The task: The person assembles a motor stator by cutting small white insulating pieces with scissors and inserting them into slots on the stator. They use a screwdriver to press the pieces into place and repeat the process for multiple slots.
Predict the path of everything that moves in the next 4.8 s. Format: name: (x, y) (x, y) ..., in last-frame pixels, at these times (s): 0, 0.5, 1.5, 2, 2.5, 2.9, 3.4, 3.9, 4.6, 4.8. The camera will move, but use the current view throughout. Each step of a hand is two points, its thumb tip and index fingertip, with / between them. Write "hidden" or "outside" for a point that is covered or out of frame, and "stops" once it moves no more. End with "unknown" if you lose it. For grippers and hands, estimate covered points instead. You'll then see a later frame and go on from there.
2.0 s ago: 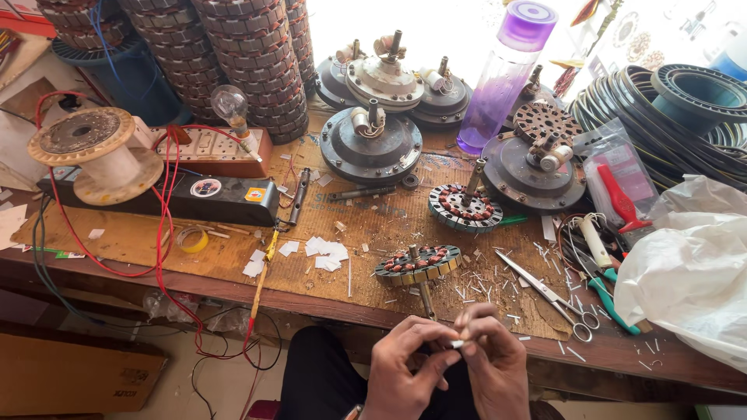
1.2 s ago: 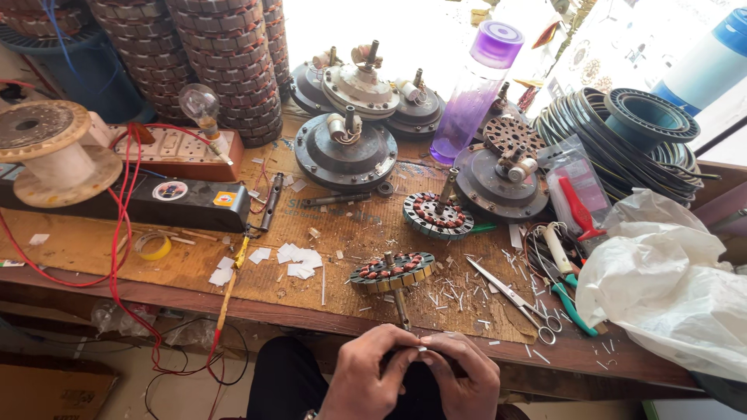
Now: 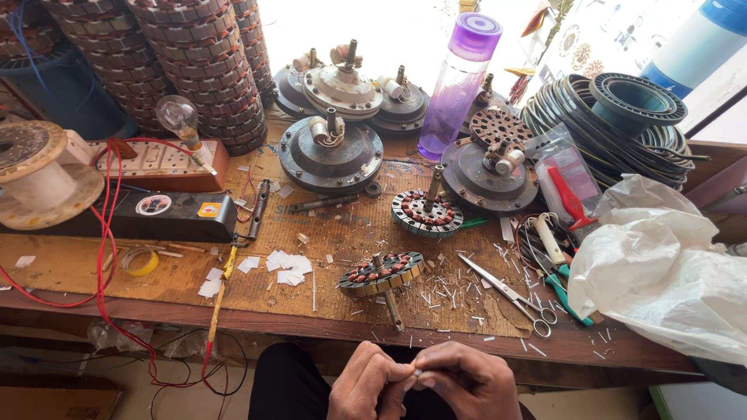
copper-wound stator with shaft: (382, 274) (382, 274) (382, 274) (382, 274) (382, 274) (356, 256) (344, 261) (340, 257) (324, 250) (324, 238)
small white insulating piece: (418, 373) (419, 372) hidden hidden (444, 351) (445, 342) (375, 258) (360, 262) (340, 254) (335, 243)
left hand: (416, 370)/(402, 372) (420, 372)/(403, 370) (405, 392)/(403, 381) (399, 369)/(385, 366) (370, 341)/(366, 298) (359, 273)/(370, 235) (362, 275)/(342, 212) (354, 267)/(358, 241) (332, 264)/(337, 237) (334, 253)/(338, 234)
right hand: (423, 377)/(424, 365) (420, 369)/(425, 362) (437, 368)/(441, 362) (419, 370)/(419, 365) (451, 354)/(443, 341) (447, 340)/(448, 333) (382, 258)/(385, 249) (370, 264)/(364, 257) (350, 258)/(347, 250) (347, 247)/(341, 238)

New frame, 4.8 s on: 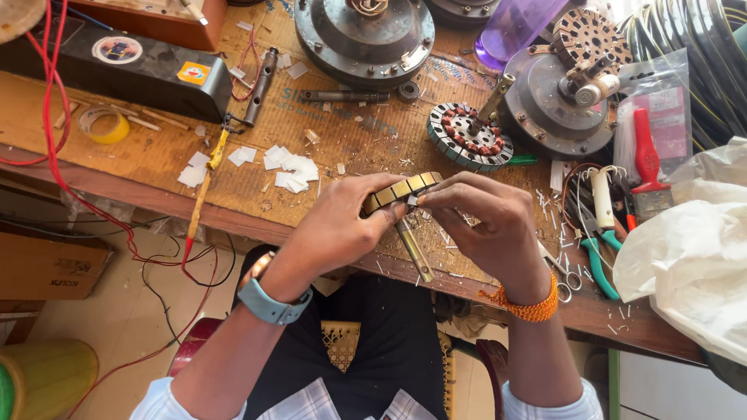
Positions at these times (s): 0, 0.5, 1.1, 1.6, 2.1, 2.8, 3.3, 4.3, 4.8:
copper-wound stator with shaft: (400, 192) (411, 200) (413, 195) (405, 227) (402, 249) (381, 249) (383, 247) (391, 245) (396, 240)
small white insulating piece: (412, 201) (418, 199) (412, 226) (406, 248) hidden hidden hidden hidden hidden
left hand: (403, 211)/(409, 184) (407, 208)/(420, 182) (400, 208)/(407, 184) (394, 256)/(405, 218) (385, 261)/(415, 229) (378, 305)/(398, 251) (394, 288)/(394, 251) (413, 266)/(400, 230) (416, 248)/(402, 219)
right hand: (425, 209)/(423, 198) (437, 218)/(428, 199) (419, 214)/(410, 196) (425, 247)/(428, 203) (431, 276)/(422, 216) (398, 304)/(406, 242) (403, 293)/(419, 258) (412, 265)/(423, 230) (419, 248)/(424, 218)

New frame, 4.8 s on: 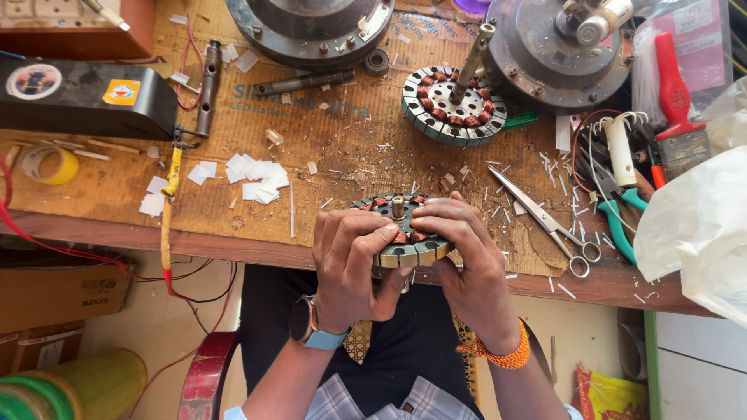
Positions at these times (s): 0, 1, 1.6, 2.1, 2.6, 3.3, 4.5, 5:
copper-wound stator with shaft: (400, 231) (383, 214) (385, 221) (405, 252) (405, 262) (426, 268) (427, 272) (410, 252)
green-handled screwdriver: (519, 120) (519, 120) (519, 120) (519, 120) (594, 252) (503, 314) (482, 322) (528, 277)
left hand: (415, 259)/(393, 230) (392, 243)/(374, 216) (390, 247)/(374, 223) (401, 285)/(397, 264) (397, 288)/(393, 271) (425, 294)/(429, 268) (415, 297)/(436, 270) (404, 294)/(431, 253)
right hand: (421, 252)/(421, 222) (401, 235)/(405, 210) (401, 252)/(405, 215) (539, 160)/(524, 123) (622, 284)/(634, 261) (528, 354)/(550, 347) (471, 356)/(500, 362) (527, 304)/(566, 288)

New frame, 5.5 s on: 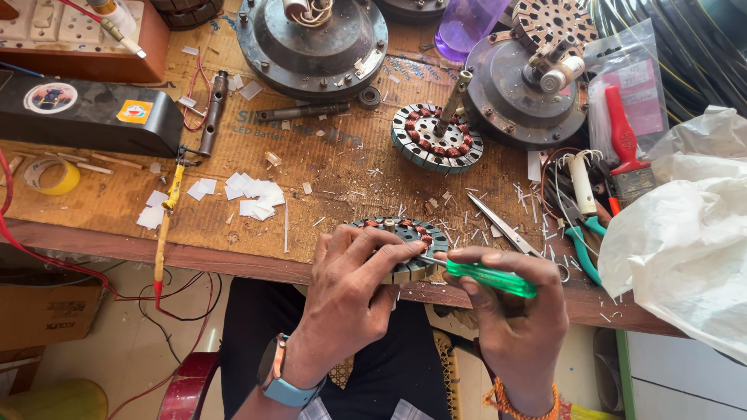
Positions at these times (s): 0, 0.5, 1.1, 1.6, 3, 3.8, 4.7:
copper-wound stator with shaft: (400, 245) (399, 250) (409, 254) (401, 239) (393, 248) (393, 253) (384, 247)
green-handled screwdriver: (479, 274) (473, 289) (543, 280) (494, 275) (473, 312) (492, 296) (506, 188)
left hand: (389, 286)/(420, 242) (393, 288)/(422, 246) (385, 261)/(395, 244) (383, 262)/(391, 230) (377, 280)/(415, 235) (386, 300)/(410, 241) (370, 277)/(385, 237)
right hand: (470, 281)/(496, 260) (458, 294)/(476, 269) (550, 289)/(567, 251) (478, 280)/(505, 266) (452, 302)/(473, 297) (487, 289)/(499, 280) (422, 276)/(419, 229)

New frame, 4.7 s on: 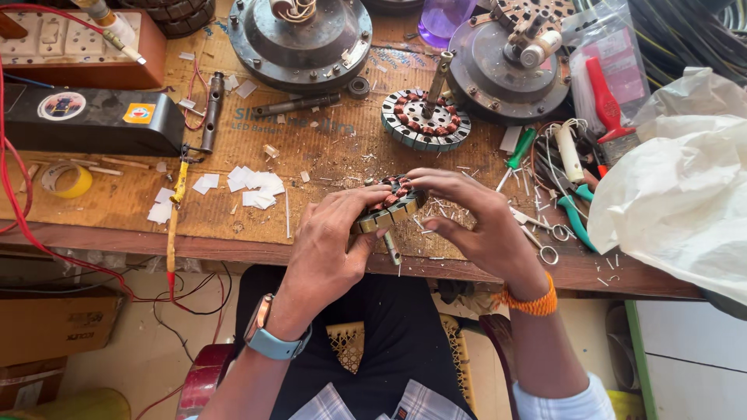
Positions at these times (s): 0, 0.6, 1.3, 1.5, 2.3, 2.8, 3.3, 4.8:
copper-wound stator with shaft: (386, 204) (384, 178) (350, 209) stops
steel scissors: (528, 224) (528, 224) (528, 224) (528, 224) (499, 221) (492, 207) (517, 210) (411, 369)
small white insulating piece: hidden hidden hidden hidden hidden (221, 255) (273, 270) (396, 330)
left hand: (376, 233)/(386, 193) (376, 214)/(386, 175) (221, 208)/(242, 183) (239, 231)/(225, 207) (228, 280)/(235, 270) (212, 261)/(208, 258) (265, 278)/(264, 263) (390, 323)/(395, 316)
right hand: (423, 227)/(417, 183) (408, 209)/(393, 158) (531, 223)/(531, 211) (545, 236)/(549, 224) (523, 260)/(540, 231) (532, 227)/(540, 192) (499, 211)/(513, 178) outside/(392, 390)

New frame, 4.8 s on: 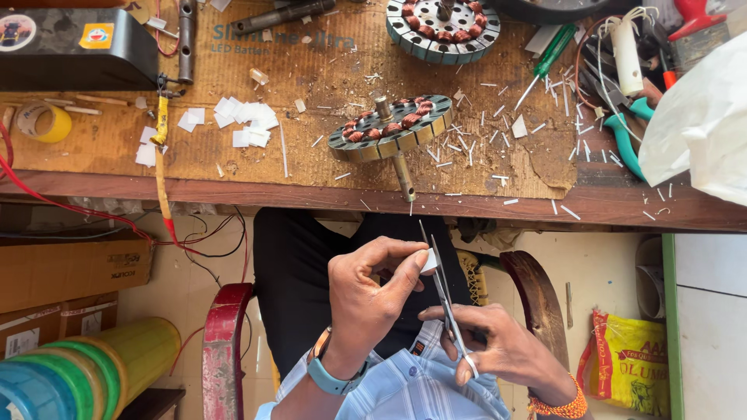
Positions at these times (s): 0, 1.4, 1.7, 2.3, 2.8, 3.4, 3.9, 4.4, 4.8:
steel scissors: (446, 301) (488, 255) (476, 255) (427, 293) (429, 292) (571, 218) (544, 132) stops
small white insulating piece: (428, 261) (412, 256) (408, 256) (411, 258) (412, 257) (413, 260) (418, 257) (405, 251) (422, 252)
left hand: (422, 255)/(426, 247) (404, 252)/(406, 242) (399, 252)/(406, 242) (405, 250)/(410, 248) (407, 252)/(413, 249) (402, 258)/(403, 255) (408, 258)/(409, 257) (398, 251)/(401, 250) (417, 249)/(417, 248)
right hand: (450, 388)/(423, 320) (457, 326)/(452, 286) (447, 333)/(441, 288) (423, 375)/(406, 319) (424, 368)/(416, 327) (556, 255)/(558, 200) (477, 236)/(474, 203) (415, 257)/(415, 241) (430, 263)/(435, 254)

